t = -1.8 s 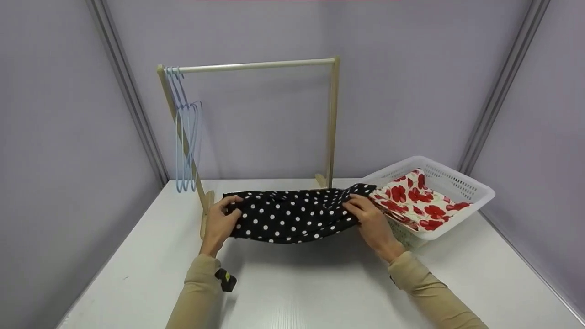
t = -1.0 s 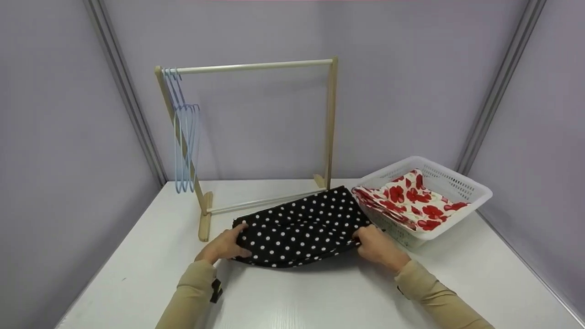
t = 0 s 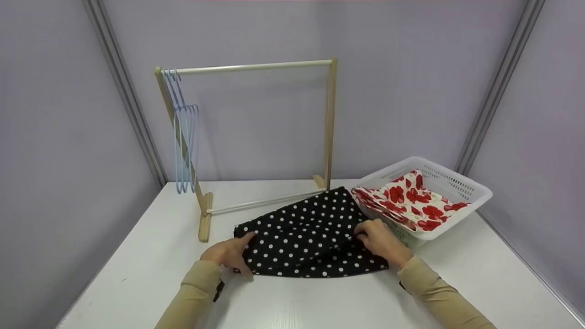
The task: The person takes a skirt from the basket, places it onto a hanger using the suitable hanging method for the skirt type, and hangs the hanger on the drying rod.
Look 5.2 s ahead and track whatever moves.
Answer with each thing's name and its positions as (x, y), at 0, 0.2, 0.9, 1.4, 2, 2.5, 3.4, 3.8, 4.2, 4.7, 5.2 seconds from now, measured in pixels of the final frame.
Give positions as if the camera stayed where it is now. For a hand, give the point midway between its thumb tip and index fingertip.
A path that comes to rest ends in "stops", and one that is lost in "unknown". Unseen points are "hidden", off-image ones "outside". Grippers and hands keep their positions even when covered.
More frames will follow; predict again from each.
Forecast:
black polka-dot skirt: (306, 238) (306, 238) (299, 239) (286, 232) (286, 230) (284, 239) (283, 237) (280, 233) stops
left hand: (251, 254) (253, 252) (235, 207) (215, 198) (208, 201) (205, 200) (214, 205) (206, 202) (214, 194) (223, 216) (218, 223)
right hand: (355, 235) (350, 218) (340, 190) (319, 170) (314, 175) (311, 208) (323, 205) (319, 180) (310, 176) (314, 226) (325, 210)

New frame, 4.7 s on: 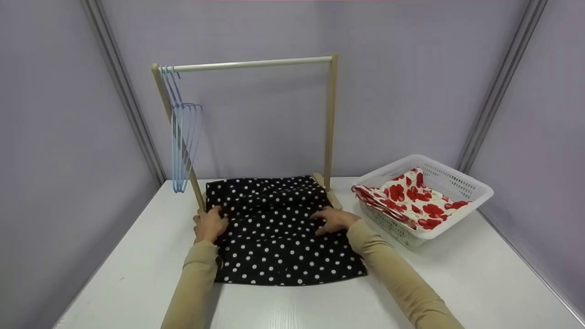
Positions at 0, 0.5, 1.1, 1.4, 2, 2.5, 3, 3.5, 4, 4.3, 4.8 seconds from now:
left hand: (222, 214) (217, 221) (226, 221) (224, 223) (230, 241) (233, 241) (236, 218) (221, 185) (190, 165) (184, 161) (168, 157)
right hand: (313, 224) (324, 209) (341, 219) (343, 223) (324, 239) (314, 248) (314, 248) unknown

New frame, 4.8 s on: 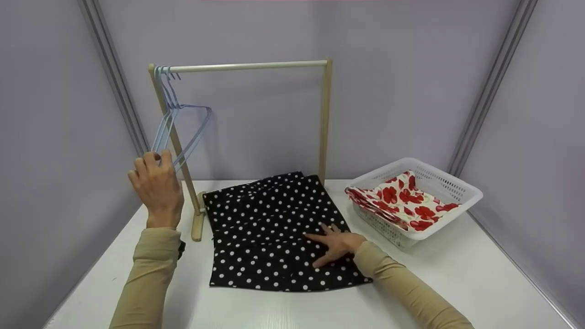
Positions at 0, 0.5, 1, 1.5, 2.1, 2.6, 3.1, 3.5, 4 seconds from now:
light blue wire hanger: (186, 137) (184, 137) (191, 127) (226, 140) (248, 206) (244, 214) (248, 221) (252, 226) (250, 229)
left hand: (164, 158) (175, 148) (178, 143) (207, 162) (239, 227) (235, 226) (243, 221) (236, 207) (238, 208)

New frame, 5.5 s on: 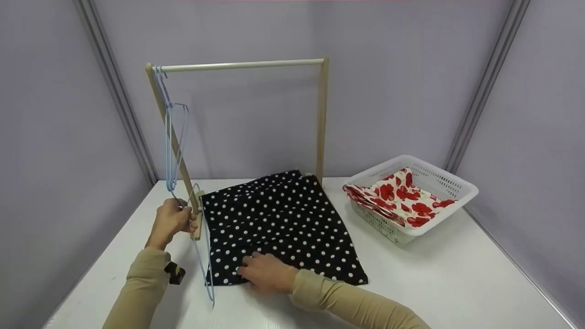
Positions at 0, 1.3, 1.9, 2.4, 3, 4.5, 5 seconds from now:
black polka-dot skirt: (276, 229) (284, 214) (284, 213) (282, 219) (275, 230) stops
light blue wire hanger: (198, 238) (205, 229) (213, 227) (215, 230) (220, 230) (253, 223) (255, 222)
left hand: (189, 207) (197, 204) (200, 198) (205, 200) (214, 202) (248, 194) (250, 193)
right hand: (244, 280) (264, 218) (269, 215) (254, 236) (245, 273) (273, 263) (281, 262)

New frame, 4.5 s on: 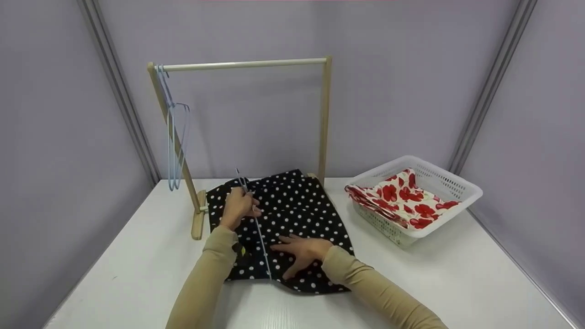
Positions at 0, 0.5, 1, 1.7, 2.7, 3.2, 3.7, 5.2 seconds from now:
light blue wire hanger: (255, 222) (257, 221) (267, 220) (269, 218) (274, 216) (288, 209) (292, 209) (287, 210)
left hand: (250, 194) (252, 193) (261, 192) (224, 224) (223, 230) (219, 228) (216, 226) (221, 222)
right hand: (274, 263) (282, 262) (265, 229) (263, 209) (265, 202) (283, 197) (285, 191) (278, 190)

